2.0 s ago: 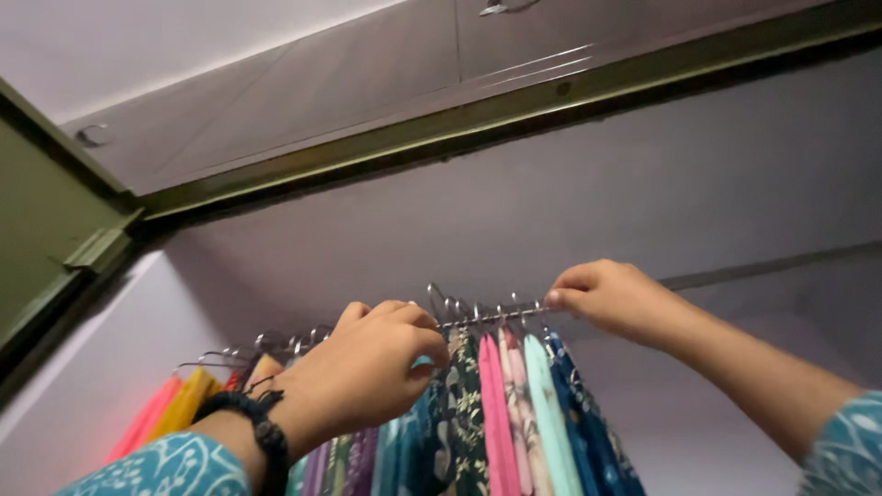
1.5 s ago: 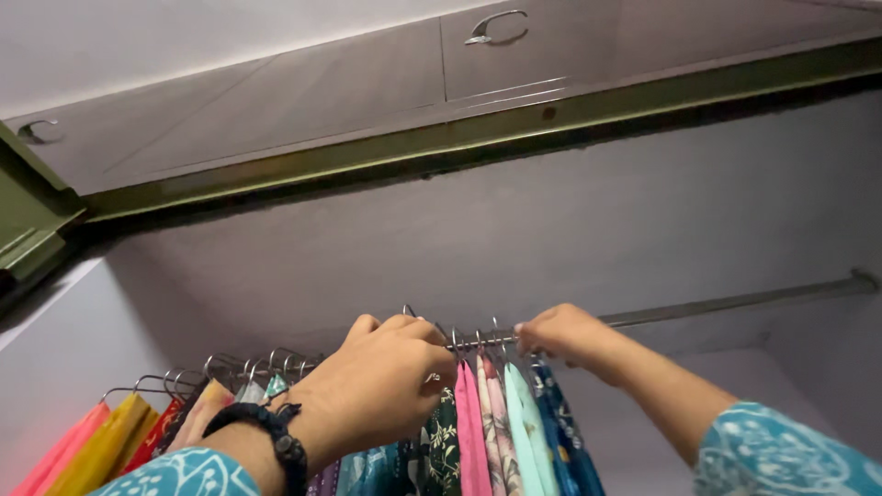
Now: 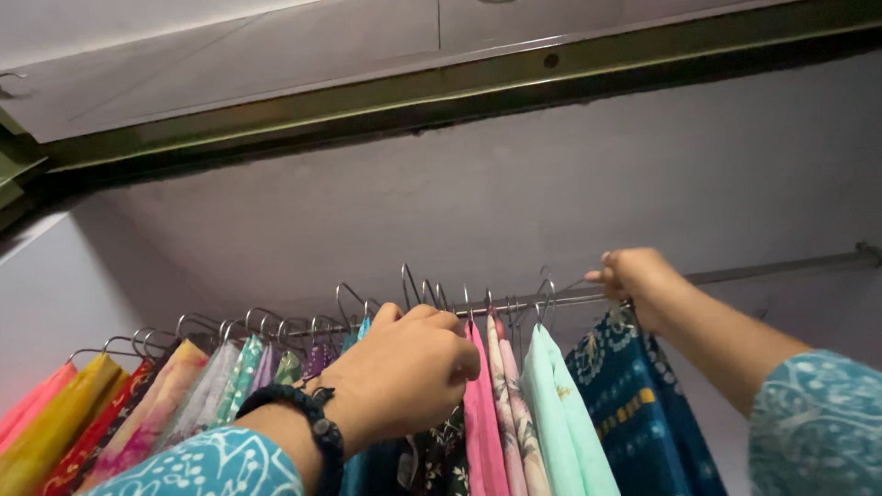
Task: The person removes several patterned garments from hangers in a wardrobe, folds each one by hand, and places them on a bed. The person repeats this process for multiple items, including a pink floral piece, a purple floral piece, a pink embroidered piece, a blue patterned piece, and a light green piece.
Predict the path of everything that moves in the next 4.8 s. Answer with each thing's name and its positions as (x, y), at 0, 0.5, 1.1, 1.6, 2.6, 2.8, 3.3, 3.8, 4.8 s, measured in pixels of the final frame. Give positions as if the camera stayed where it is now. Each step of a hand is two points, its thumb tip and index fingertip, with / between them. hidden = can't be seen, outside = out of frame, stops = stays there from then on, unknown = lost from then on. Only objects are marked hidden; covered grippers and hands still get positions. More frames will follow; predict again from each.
blue patterned garment on wire hanger: (634, 411) (670, 419) (695, 463) outside outside outside outside outside hidden
left hand: (456, 381)/(470, 384) (474, 390)/(489, 392) (488, 416)/(505, 416) (494, 463)/(513, 457) (417, 418)/(418, 427) (377, 407)/(366, 417) (242, 390)/(241, 390) outside unknown
right hand: (604, 256)/(596, 277) (637, 250)/(634, 270) (682, 262)/(665, 284) (691, 305)/(667, 330) (768, 348)/(727, 367) (721, 373)/(692, 389) (611, 412)/(596, 440) (496, 428)/(480, 451) outside

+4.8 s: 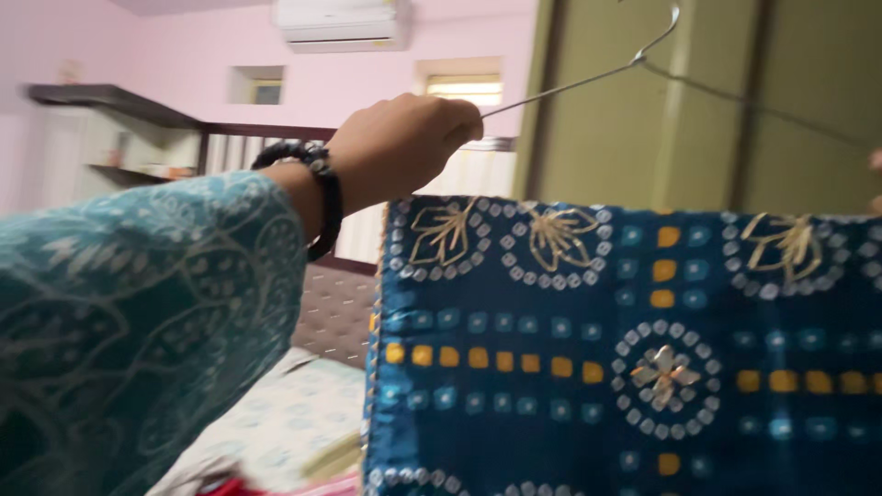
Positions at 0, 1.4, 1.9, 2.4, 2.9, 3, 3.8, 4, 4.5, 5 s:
blue patterned garment on wire hanger: (641, 351) (268, 415) (201, 423) (59, 434) (13, 412) (6, 401) outside outside outside outside
left hand: (466, 128)/(468, 140) (142, 284)/(164, 290) (93, 297)/(118, 306) outside outside outside outside outside (38, 493)/outside outside
right hand: (850, 143)/(817, 169) (407, 293)/(421, 294) (368, 326)/(389, 307) (224, 380)/(235, 368) (95, 330)/(102, 328) (85, 328)/(91, 328) (54, 379)/(63, 376) (76, 416)/(84, 414) outside outside

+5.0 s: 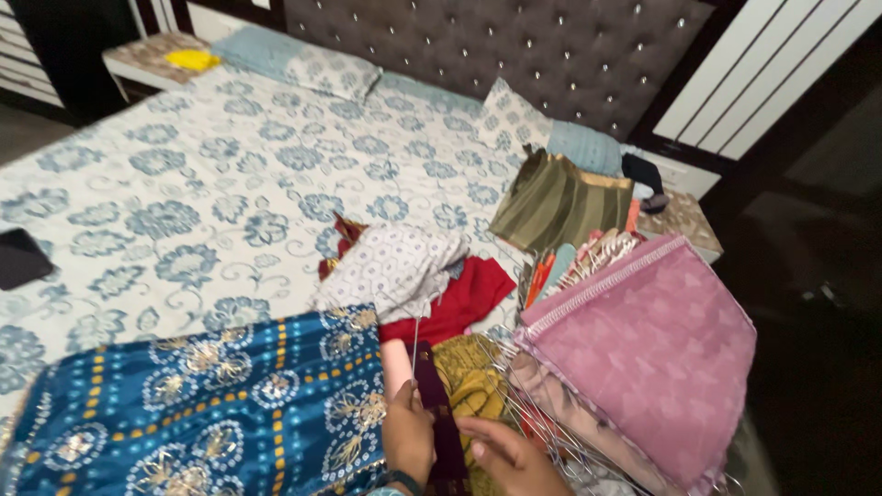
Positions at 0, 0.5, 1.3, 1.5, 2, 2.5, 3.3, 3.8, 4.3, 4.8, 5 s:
blue patterned garment on wire hanger: (214, 406) (226, 428) (206, 440) (206, 447) (178, 479) (178, 479) (178, 479) hidden hidden hidden hidden
left hand: (416, 399)/(414, 387) (377, 449)/(385, 424) outside/(346, 457) outside/(347, 472) outside outside (581, 463)/(600, 438) outside outside unknown
right hand: (476, 447)/(463, 423) (466, 481)/(460, 458) outside/(431, 488) outside/(440, 488) outside (514, 482)/(500, 473) outside/(686, 427) outside unknown

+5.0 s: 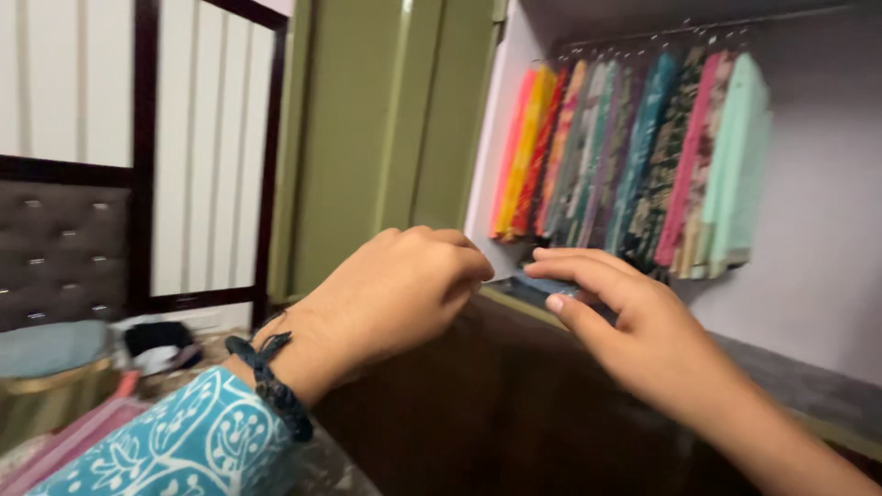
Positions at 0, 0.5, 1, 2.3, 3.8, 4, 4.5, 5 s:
left hand: (466, 282)/(481, 280) (576, 191)/(590, 190) (640, 76)/(655, 76) outside outside outside outside outside
right hand: (557, 304)/(538, 274) (614, 203)/(598, 181) (673, 90)/(661, 74) outside outside outside outside outside

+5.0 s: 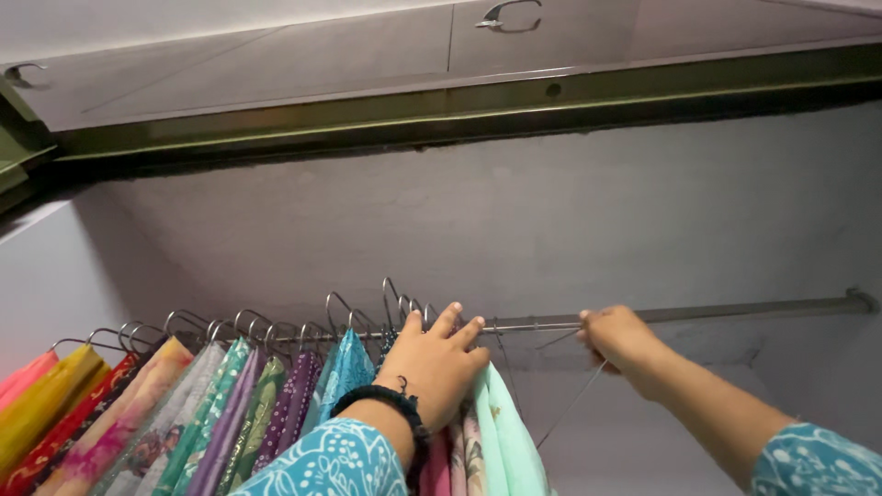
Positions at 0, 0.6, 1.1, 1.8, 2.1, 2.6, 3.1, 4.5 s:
empty wire hanger: (544, 369) (593, 391) outside outside (609, 485) (370, 376) (316, 346) (341, 349)
light green garment on wire hanger: (507, 438) (507, 438) (507, 438) (507, 438) (507, 438) (507, 438) (507, 438) (567, 464)
left hand: (460, 382)/(480, 354) (453, 436)/(488, 391) outside/(509, 438) (560, 484)/outside (500, 457)/(490, 489) (292, 376)/(289, 398) (256, 351)/(269, 365) (299, 345)/(305, 365)
right hand: (582, 312)/(580, 342) (622, 307)/(623, 336) (799, 360)/(789, 393) outside (838, 469)/outside (592, 401)/(592, 428) (503, 346)/(507, 359) (556, 330)/(555, 339)

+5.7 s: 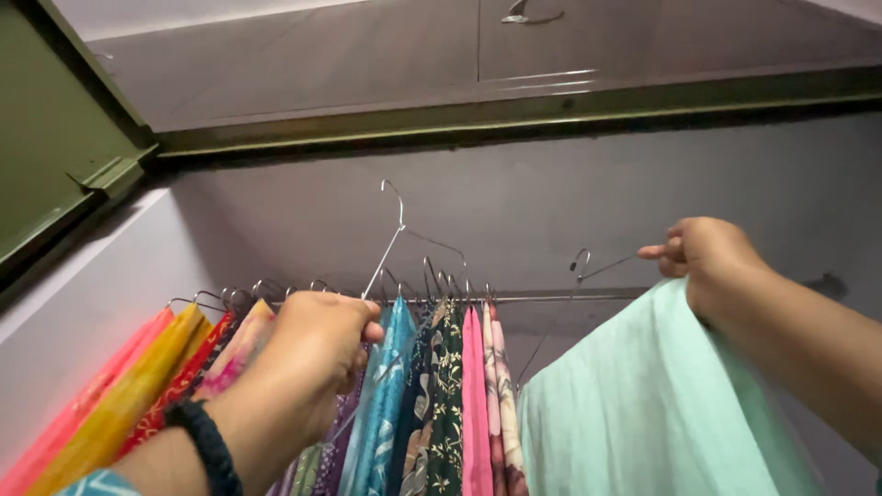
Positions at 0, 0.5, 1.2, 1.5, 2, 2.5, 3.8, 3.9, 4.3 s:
empty wire hanger: (393, 303) (364, 320) (144, 302) outside hidden hidden hidden hidden hidden
light green garment on wire hanger: (648, 406) (709, 465) outside outside hidden hidden hidden hidden hidden
left hand: (374, 308)/(379, 313) (337, 334)/(344, 346) (119, 319)/(139, 344) outside unknown
right hand: (677, 234)/(668, 238) (702, 242)/(690, 253) (666, 244)/(619, 251) (597, 285)/(544, 284) (310, 490)/(229, 486) unknown

